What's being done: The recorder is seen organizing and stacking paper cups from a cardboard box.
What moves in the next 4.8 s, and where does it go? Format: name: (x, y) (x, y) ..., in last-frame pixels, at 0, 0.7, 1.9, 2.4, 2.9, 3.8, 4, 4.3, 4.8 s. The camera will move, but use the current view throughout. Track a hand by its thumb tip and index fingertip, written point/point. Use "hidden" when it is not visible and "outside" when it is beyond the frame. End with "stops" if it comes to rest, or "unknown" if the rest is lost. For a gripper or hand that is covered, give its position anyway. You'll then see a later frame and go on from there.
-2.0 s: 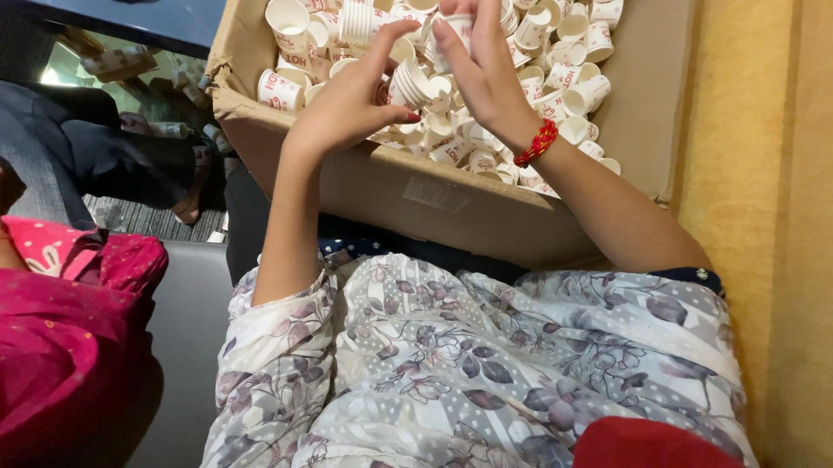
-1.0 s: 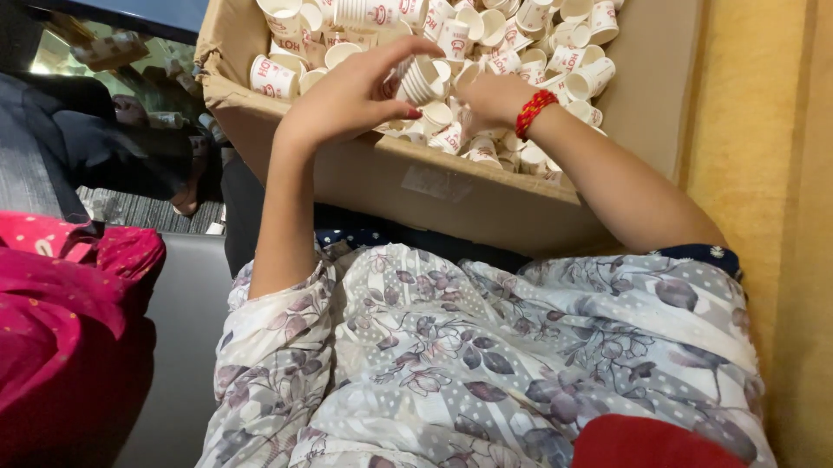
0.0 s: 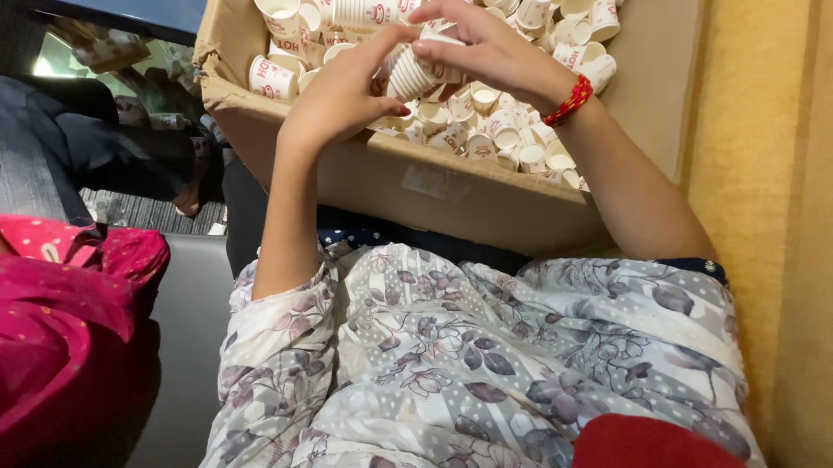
stack of nested white paper cups: (409, 74) (402, 61) (395, 58) (407, 57) (404, 60) (404, 65) (401, 60) (400, 66) (396, 69)
white paper cup with red print: hidden hidden hidden hidden hidden (434, 42) (419, 31) hidden hidden
left hand: (408, 112)/(410, 40) (408, 102)/(402, 28) (400, 101)/(382, 5) (403, 109)/(403, 12) (402, 109)/(400, 12) (402, 110)/(394, 22) (394, 106)/(390, 23) (394, 108)/(398, 18) (404, 106)/(397, 31)
right hand: (421, 51)/(410, 32) (436, 19)/(424, 40) (434, 22)/(432, 10) (450, 80)/(440, 51) (434, 97)/(437, 87) (441, 26)/(434, 48) (457, 4)/(453, 25) (424, 36)/(424, 50) (400, 133)/(385, 95)

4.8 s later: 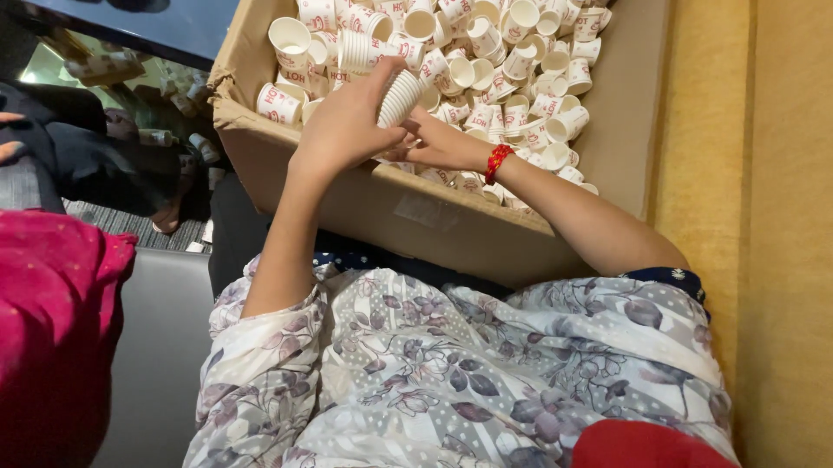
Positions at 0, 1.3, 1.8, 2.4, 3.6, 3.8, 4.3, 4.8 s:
stack of nested white paper cups: (397, 99) (401, 85) (397, 86) (397, 85) (416, 91) (409, 92) (402, 82) (404, 78)
white paper cup with red print: hidden hidden hidden (441, 130) (471, 96) (461, 90) (462, 64) (455, 62)
left hand: (403, 133)/(400, 65) (403, 126)/(404, 38) (391, 118)/(385, 54) (394, 119)/(389, 53) (401, 136)/(406, 48) (398, 132)/(407, 54) (402, 126)/(383, 41) (397, 121)/(388, 41)
right hand: (396, 157)/(383, 121) (431, 70)/(420, 44) (443, 183)/(440, 121) (434, 151)/(441, 126) (457, 65)/(437, 72) (450, 61)/(438, 69) (434, 51)/(441, 66) (437, 63)/(439, 54)

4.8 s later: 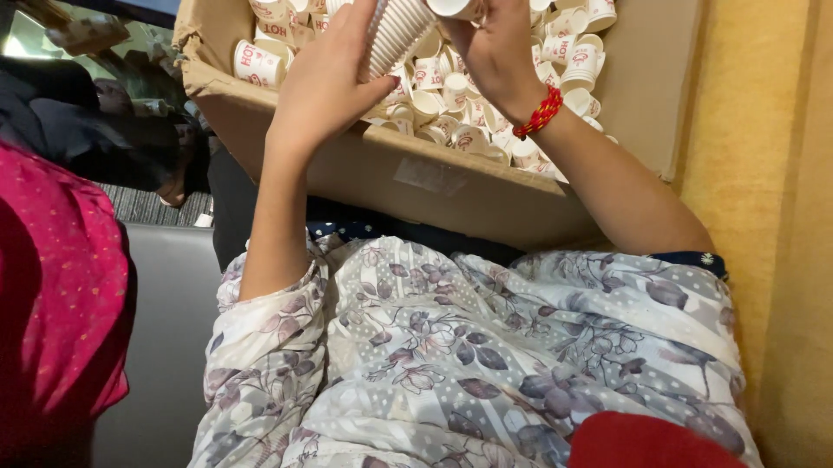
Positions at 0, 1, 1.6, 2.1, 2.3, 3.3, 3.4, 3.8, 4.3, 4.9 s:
white paper cup with red print: hidden hidden (387, 112) (387, 112) (387, 112) (389, 107) (390, 104) outside hidden hidden
left hand: (392, 79)/outside (389, 75)/outside (387, 75)/outside (388, 78)/outside (386, 76)/outside (384, 79)/outside (382, 78)/outside (374, 76)/outside (386, 78)/outside (387, 82)/outside
right hand: (434, 9)/outside (401, 103)/(403, 55) (427, 27)/(431, 33) outside/(434, 19) (434, 6)/(420, 8) (391, 110)/(389, 79) (392, 121)/(389, 84) outside outside (430, 137)/(421, 98)

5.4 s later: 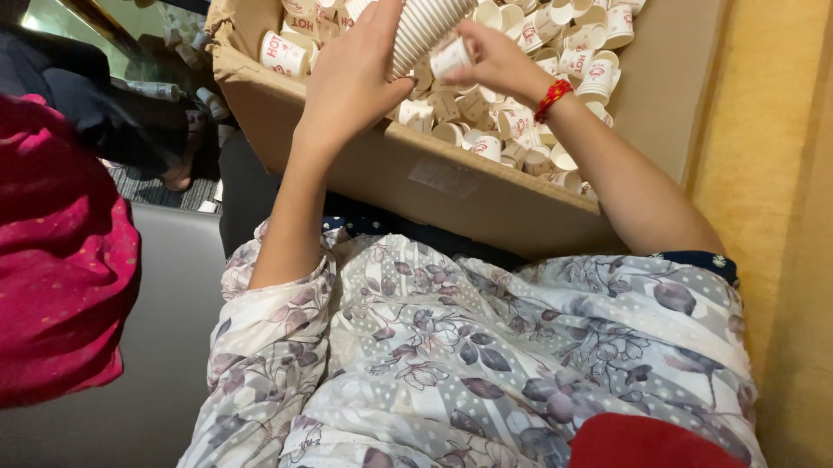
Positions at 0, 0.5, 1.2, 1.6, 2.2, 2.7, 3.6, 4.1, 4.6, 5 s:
stack of nested white paper cups: (427, 26) (428, 26) (426, 27) (432, 42) (430, 36) (438, 38) (438, 33) (444, 56) (374, 23) (387, 33)
white paper cup with red print: (452, 58) (498, 12) (498, 32) (482, 29) hidden hidden hidden hidden hidden hidden
white paper cup with red print: hidden hidden hidden hidden hidden hidden (522, 19) (486, 48) hidden hidden
left hand: (405, 79)/outside (401, 76)/outside (400, 78)/outside (391, 78)/(415, 3) (396, 79)/outside (395, 81)/(415, 4) (400, 78)/outside (392, 90)/(435, 22) (401, 52)/outside (403, 65)/outside
right hand: (444, 73)/(458, 52) outside/(510, 3) (481, 10)/(466, 26) outside/(485, 10) outside (515, 139)/(543, 118) outside/(506, 9) outside/(449, 26) unknown

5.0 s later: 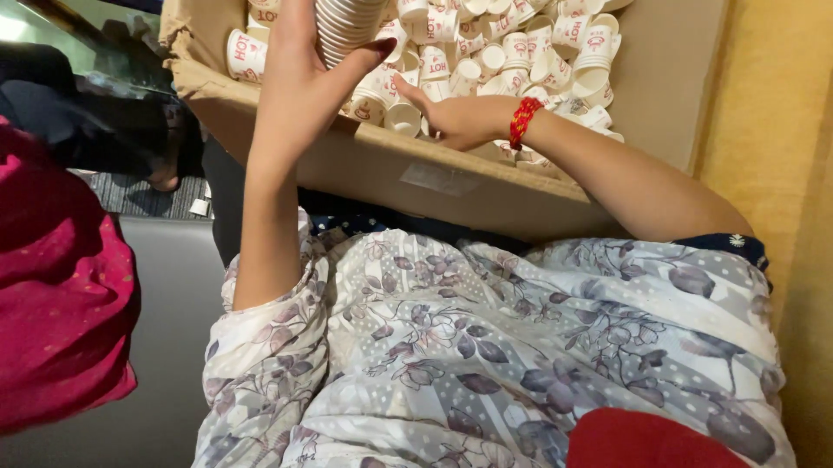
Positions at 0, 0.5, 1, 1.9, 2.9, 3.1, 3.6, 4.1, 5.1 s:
stack of nested white paper cups: (348, 23) (374, 14) (354, 22) (352, 7) (364, 12) (358, 23) (341, 41) (338, 46) (437, 84)
clear plastic sleeve: hidden hidden hidden hidden hidden hidden (458, 32) (432, 42) hidden
left hand: (369, 55)/outside (392, 50)/outside (388, 51)/outside (386, 54)/outside (388, 65)/outside (390, 66)/outside (375, 65)/outside (375, 59)/(327, 8) (398, 144)/(422, 61)
right hand: (435, 147)/(404, 73) (342, 111)/(330, 103) (437, 120)/(445, 112) (360, 129)/(341, 108) (362, 95)/(348, 97) (401, 88)/(387, 81) (473, 59)/(451, 28) (462, 16)/(468, 26) (475, 33)/(473, 38)

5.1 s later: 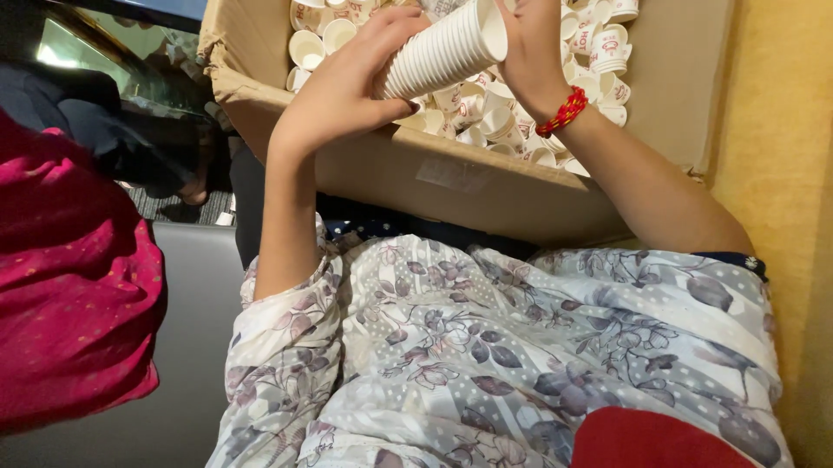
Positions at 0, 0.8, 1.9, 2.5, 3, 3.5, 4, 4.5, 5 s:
stack of nested white paper cups: (442, 52) (349, 18) (381, 6) (417, 12) (395, 29) (400, 48) (407, 49) (413, 58) (423, 54)
clear plastic sleeve: hidden (458, 10) (439, 19) hidden hidden outside outside (393, 4) (411, 16)
left hand: (405, 112)/(428, 29) (385, 34)/outside (428, 22)/outside (397, 37)/outside (377, 47)/(361, 5) (351, 4)/outside (362, 14)/outside (378, 16)/(368, 7) (395, 35)/(384, 21)
right hand: (479, 10)/(477, 16) (453, 8)/(474, 9) (421, 46)/(434, 14) outside (416, 65)/outside (422, 91)/outside (444, 72)/outside (421, 73)/(418, 8) (424, 73)/(435, 21)

